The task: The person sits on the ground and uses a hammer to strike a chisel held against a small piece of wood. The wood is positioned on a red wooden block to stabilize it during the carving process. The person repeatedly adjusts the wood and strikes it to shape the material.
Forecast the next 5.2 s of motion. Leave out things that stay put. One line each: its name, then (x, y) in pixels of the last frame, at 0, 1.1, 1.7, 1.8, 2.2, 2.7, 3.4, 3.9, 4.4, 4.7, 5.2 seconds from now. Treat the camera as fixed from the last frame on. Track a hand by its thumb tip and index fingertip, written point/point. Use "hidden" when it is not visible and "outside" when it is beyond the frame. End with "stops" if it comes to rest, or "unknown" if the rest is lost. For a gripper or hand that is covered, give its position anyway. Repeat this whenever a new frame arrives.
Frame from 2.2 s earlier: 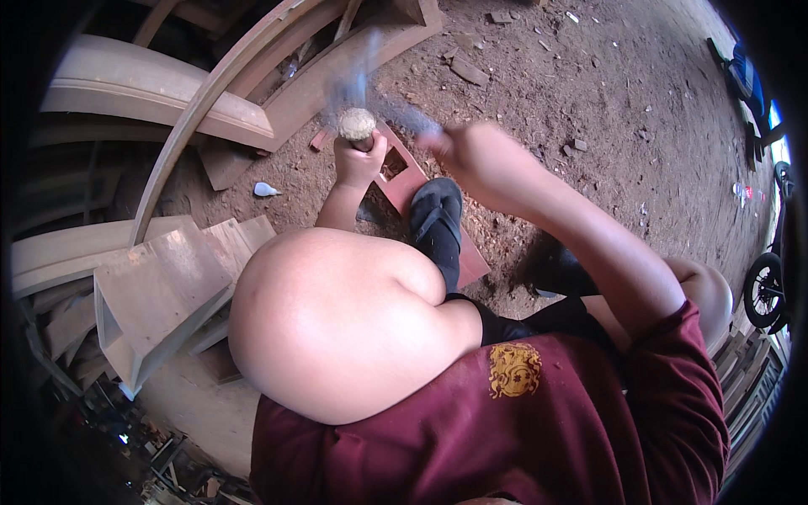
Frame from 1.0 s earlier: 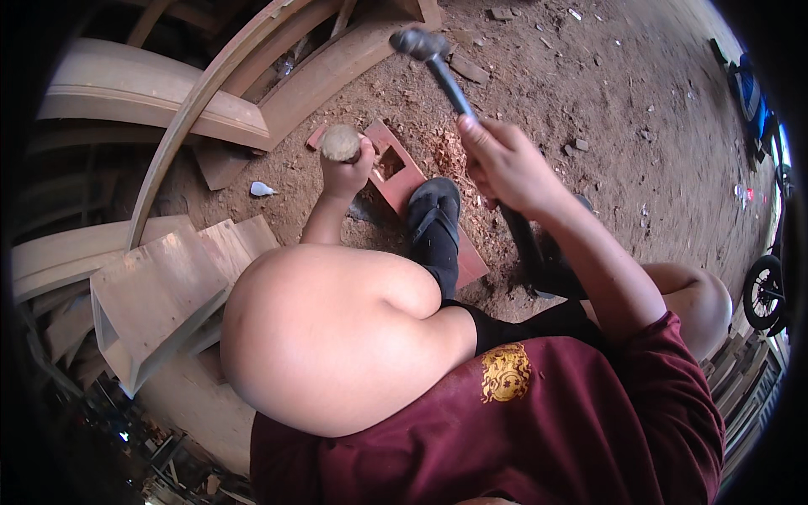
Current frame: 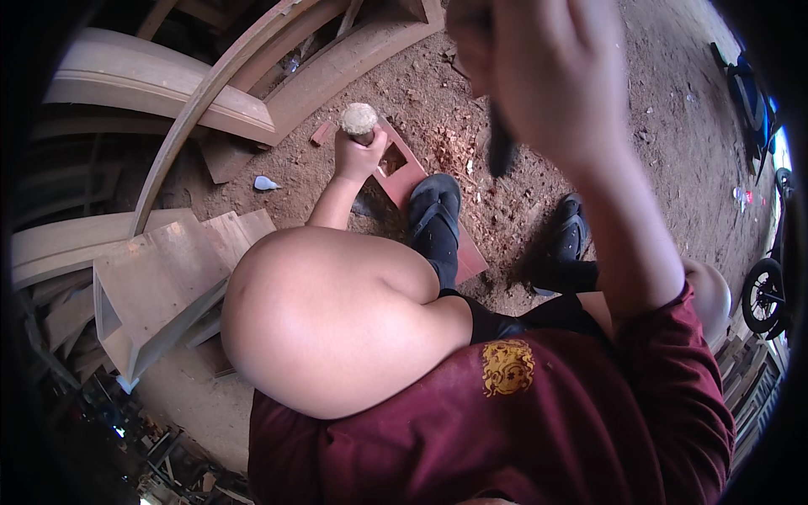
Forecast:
ball-peen hammer with black handle: (501, 133) (637, 111) (522, 190) (532, 94) (467, 82) (484, 126) (474, 116) (482, 116) (575, 143) (415, 154) (438, 137)
wooden-handled chisel: (361, 130) (372, 131) (364, 136) (362, 134) (354, 132) (350, 142) (331, 161) (357, 145) (372, 140) (363, 138) (365, 128)
left hand: (384, 128)/(382, 129) (387, 127)/(387, 132) (384, 133)/(381, 130) (381, 132)/(380, 130) (378, 131)/(376, 136) (372, 130)/(368, 132) (351, 140)/(340, 146) (380, 138)/(376, 140) (393, 125)/(389, 134) (380, 123)/(378, 128) (384, 119)/(381, 126)
right hand: outside/(446, 53) outside/(523, 35) (398, 56)/(439, 88) (421, 2)/(454, 28) (469, 99)/(481, 142) (481, 136)/(499, 167) (472, 124)/(487, 166) (478, 126)/(493, 170) outside/(537, 79) (416, 163)/(443, 170) (440, 149)/(459, 176)

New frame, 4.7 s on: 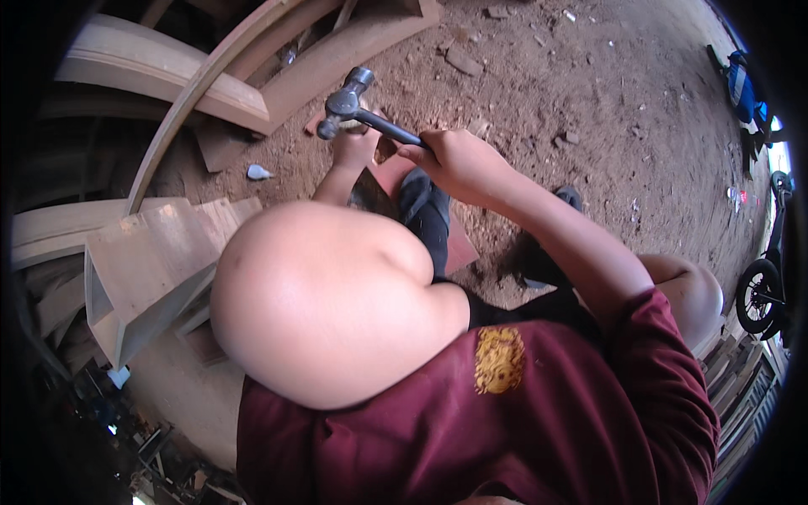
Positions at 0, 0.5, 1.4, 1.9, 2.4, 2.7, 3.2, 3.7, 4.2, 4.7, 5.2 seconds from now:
ball-peen hammer with black handle: (404, 136) (427, 123) (476, 90) (704, 147) (545, 121) (293, 49) (198, 125) (263, 105) (211, 113) stops
wooden-handled chisel: (356, 128) (359, 118) (334, 135) (233, 115) hidden (91, 165) (152, 42) (155, 76) (160, 105) (156, 94) (152, 81)
red wooden block with square mortises: (393, 179) (393, 179) (393, 179) (393, 179) (393, 179) (393, 179) (393, 179) (415, 182) (468, 155) (428, 188) (409, 200)
left hand: (373, 113)/(371, 118) (377, 109)/(374, 117) (353, 119)/(350, 125) (252, 79)/(257, 81) unknown
right hand: (404, 143)/(432, 153) (429, 134)/(448, 160) (479, 99)/(494, 140) (689, 153)/(685, 190) (527, 168)/(523, 182) (319, 77)/(377, 66) (420, 146)/(439, 109) (410, 205)/(397, 170) (479, 136)/(481, 138) (421, 185)/(444, 159) (402, 168)/(416, 145)

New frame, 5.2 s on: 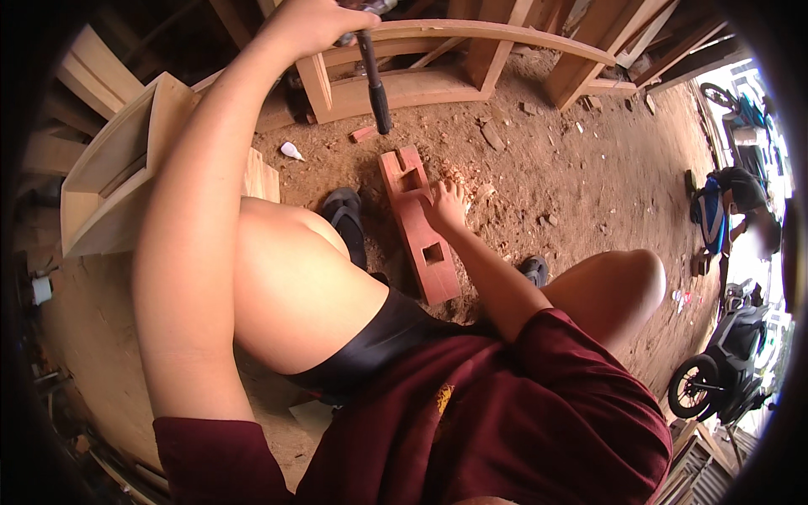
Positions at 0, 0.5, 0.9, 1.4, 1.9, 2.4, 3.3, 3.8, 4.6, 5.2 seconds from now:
ball-peen hammer with black handle: (370, 66) (387, 63) (390, 62) (395, 60) (392, 63) (402, 56) (377, 71) (378, 77) (380, 59) (446, 77)
wooden-handled chisel: (353, 6) outside outside outside outside outside outside outside outside (413, 3)
red wooden block with square mortises: (419, 225) (423, 229) (424, 228) (424, 228) (422, 228) (450, 223) (458, 222) (471, 219) (433, 226) (413, 211)
left hand: (377, 17)/(356, 19) (401, 13)/(366, 11) (407, 11)/(371, 10) outside/(387, 1) (414, 8)/(384, 1) (399, 3)/(376, 1) (392, 0)/(370, 6) (395, 3)/(373, 9) (396, 5)/(367, 3) (462, 32)/(444, 25)
right hand: (417, 199)/(433, 185) (401, 219)/(424, 185) (400, 208)/(422, 180) (401, 203)/(420, 180) (408, 197)/(438, 177) (426, 197)/(431, 180) (441, 178)/(448, 171) (466, 170)/(469, 166) (408, 195)/(427, 160) (466, 108)/(471, 79)

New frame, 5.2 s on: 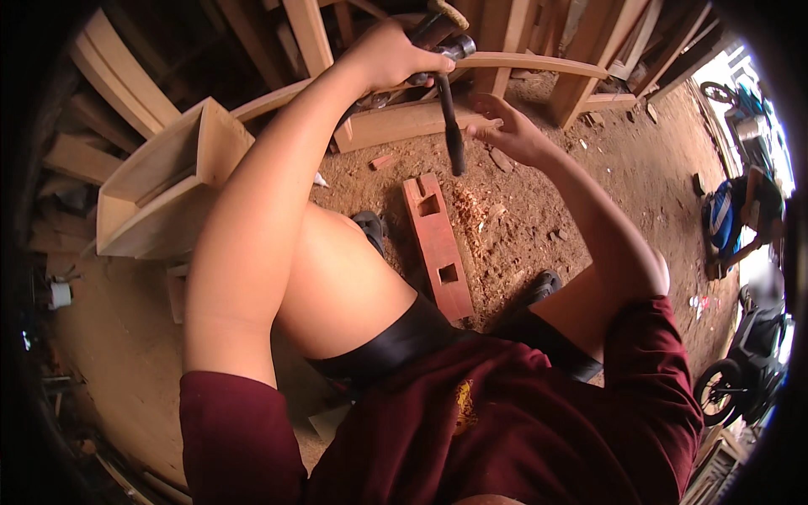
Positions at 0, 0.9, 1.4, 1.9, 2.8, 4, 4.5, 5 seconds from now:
ball-peen hammer with black handle: (447, 104) (672, 215) (632, 187) (607, 192) (605, 197) (468, 176) (475, 172) (525, 151)
wooden-handled chisel: (417, 44) (422, 6) (414, 159) (422, 172) (419, 176) (442, 161) (424, 176) (424, 175)
left hand: (456, 65)/(442, 60) outside (426, 152)/(424, 156) (436, 171)/(433, 176) (434, 169)/(428, 169) (451, 165)/(445, 169) (442, 168)/(436, 175) (444, 168)/(439, 178)
right hand: (469, 130)/(474, 105) (685, 136)/(678, 157) (632, 191)/(625, 202) (607, 192)/(600, 211) (607, 199)/(597, 219) (468, 179)/(481, 188) (480, 173)/(485, 199) (525, 149)/(522, 172)

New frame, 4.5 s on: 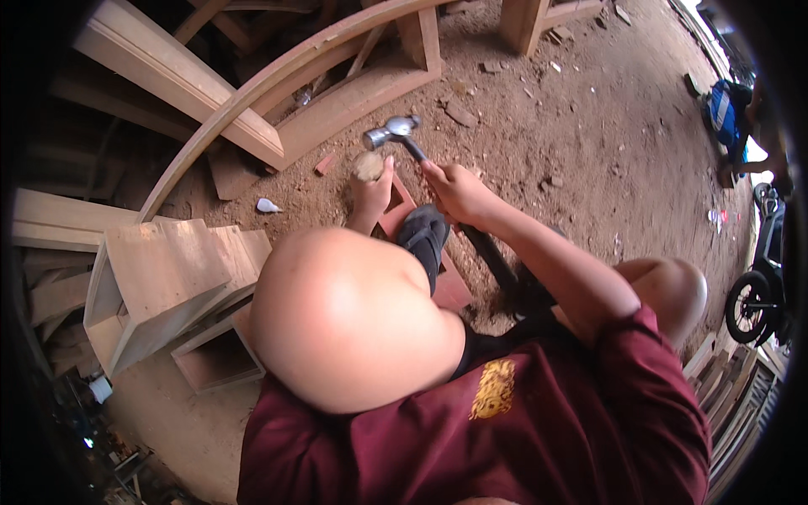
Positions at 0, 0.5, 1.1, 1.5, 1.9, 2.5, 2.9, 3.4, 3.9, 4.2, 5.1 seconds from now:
ball-peen hammer with black handle: (420, 159) (475, 117) (415, 88) (421, 171) (469, 104) (408, 166) (411, 169) (453, 111) (492, 162) (394, 128) (465, 105)
right hand: (426, 159)/(443, 189) (474, 116)/(479, 146) (421, 100)/(436, 133) (420, 177)/(433, 198) (472, 106)/(477, 143) (413, 167)/(428, 189) (412, 151)/(423, 166) (457, 115)/(461, 155) (475, 54)/(468, 90) (409, 142)/(423, 172) (470, 111)/(472, 155)

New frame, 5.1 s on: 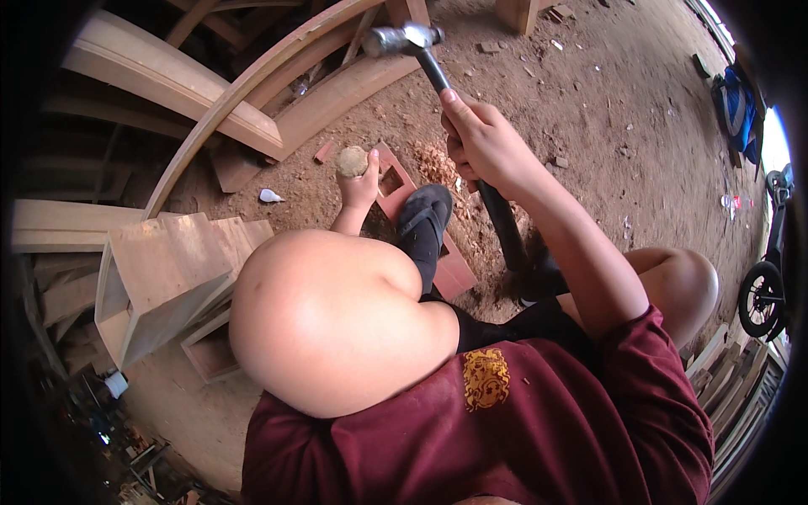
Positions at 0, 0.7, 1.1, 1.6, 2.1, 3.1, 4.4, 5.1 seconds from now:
ball-peen hammer with black handle: (442, 86) (381, 44) (424, 148) (438, 110) (412, 168) (479, 117) (389, 39) (470, 129)
wooden-handled chisel: (355, 164) (352, 163) (354, 158) (353, 171) (371, 162) (352, 163) (388, 141) (340, 158)
left hand: (377, 152)/(376, 162) (377, 153)/(375, 161) (375, 151)/(373, 156) (375, 156)/(374, 165) (385, 151)/(382, 155) (375, 145)/(375, 154) (399, 138)/(398, 137) (357, 140)/(360, 152)
right hand: (447, 91)/(454, 136) (389, 66)/(408, 121) (425, 156)/(436, 191) (446, 108)/(454, 149) (408, 160)/(431, 183) (479, 117)/(485, 151) (397, 51)/(421, 105) (468, 131)/(475, 163)

